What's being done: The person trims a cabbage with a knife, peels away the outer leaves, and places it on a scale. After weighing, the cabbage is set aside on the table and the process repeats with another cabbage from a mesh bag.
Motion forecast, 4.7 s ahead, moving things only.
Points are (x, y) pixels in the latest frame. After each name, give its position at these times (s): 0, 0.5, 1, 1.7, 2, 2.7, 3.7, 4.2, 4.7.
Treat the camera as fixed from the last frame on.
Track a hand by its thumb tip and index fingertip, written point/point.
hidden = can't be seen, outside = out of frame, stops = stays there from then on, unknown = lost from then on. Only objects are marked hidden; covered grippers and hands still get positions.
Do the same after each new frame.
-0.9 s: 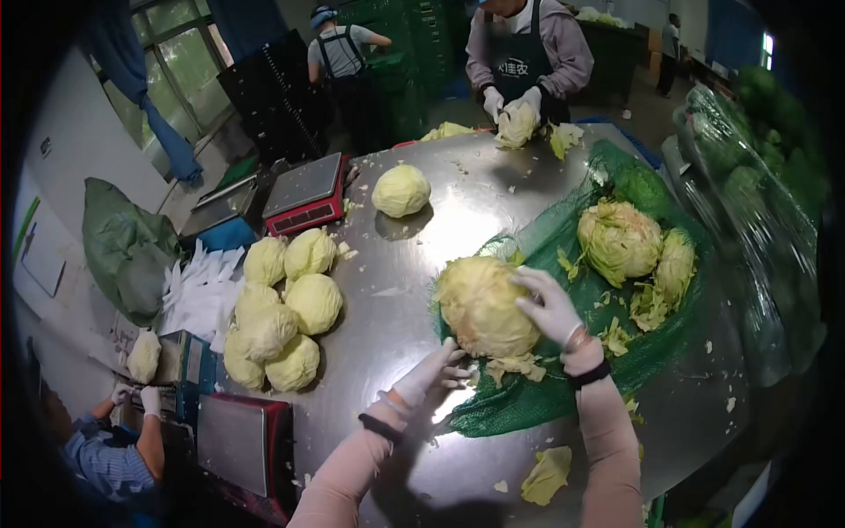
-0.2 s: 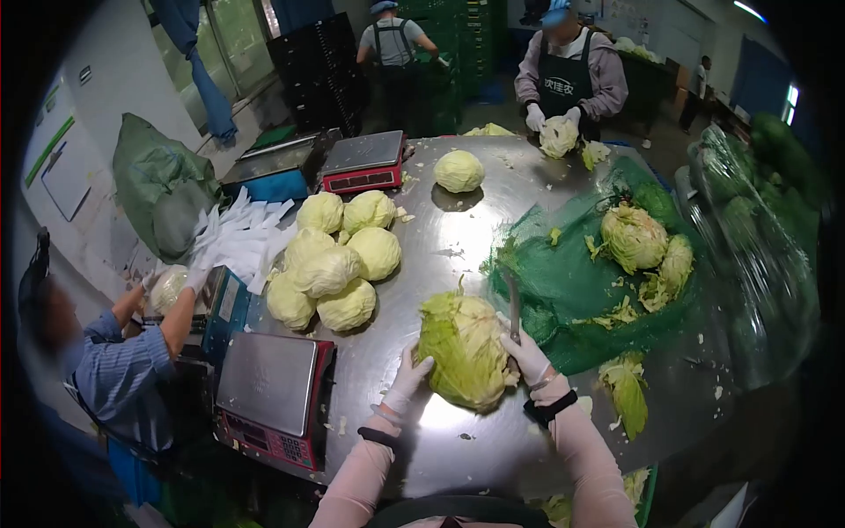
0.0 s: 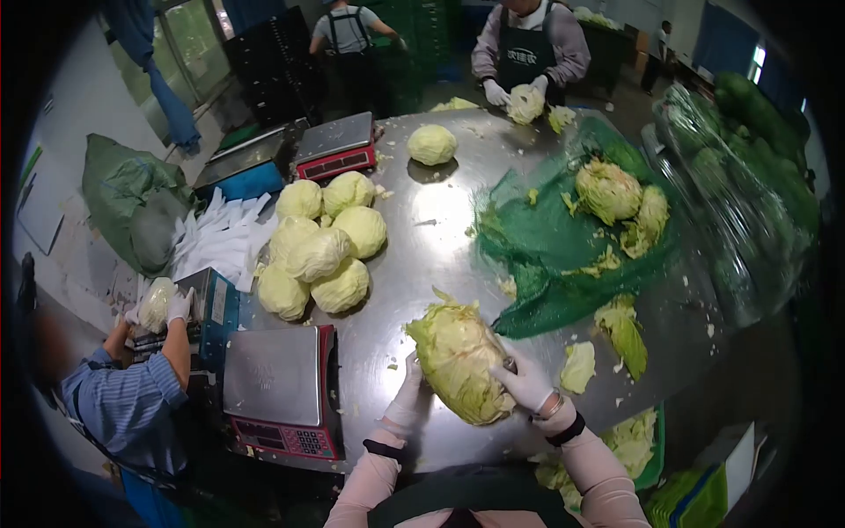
large untrimmed cabbage: (461, 360) (444, 419) (485, 423) (496, 372) (477, 349) (494, 346) (450, 332) (473, 339) (473, 336)
trimming knife: (502, 352) (501, 434) (498, 459) (508, 391) (493, 356) hidden hidden hidden hidden
left hand: (414, 361)/(427, 345) (421, 425)/(399, 387) (474, 443)/(437, 395) (497, 387)/(462, 331) (469, 327)/(446, 291) (486, 309)/(470, 280) (449, 317)/(439, 276) (479, 325)/(464, 287) (471, 311)/(461, 276)
right hand: (490, 369)/(491, 341) (497, 455)/(512, 439) (496, 472)/(505, 467) (514, 411)/(516, 402) (492, 385)/(494, 379) (482, 385)/(484, 376) (473, 359)/(474, 352) (477, 366)/(485, 358) (483, 360)/(481, 355)

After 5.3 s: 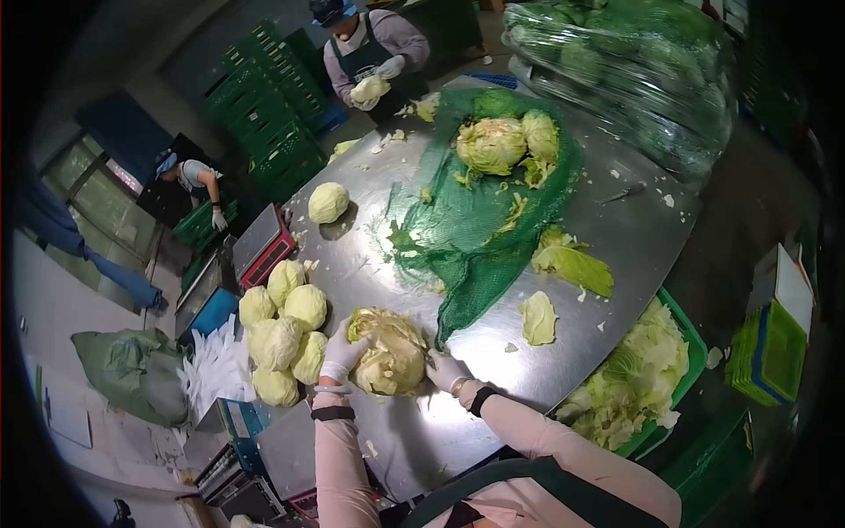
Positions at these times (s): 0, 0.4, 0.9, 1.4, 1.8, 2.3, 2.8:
large untrimmed cabbage: (388, 351) (382, 355) (393, 371) (439, 395) (467, 395) (482, 398) (469, 404)
trimming knife: hidden (432, 355) (418, 296) (455, 318) (487, 338) (529, 362) (490, 411)
clump of pale outer cabbage leaves: hidden hidden (418, 324) (480, 305) (469, 309) stops
left hand: (371, 338)/(356, 317) (372, 339)/(353, 321) (386, 368)/(357, 343) (436, 432)/(416, 423) (418, 405)/(400, 391) (464, 402)/(429, 371) (460, 399)/(423, 373)
right hand: (424, 363)/(427, 355) (432, 368)/(436, 359) (422, 330)/(434, 312) (474, 292)/(482, 272) (531, 342)/(528, 341) (534, 383)/(539, 370) (505, 429)/(509, 420)

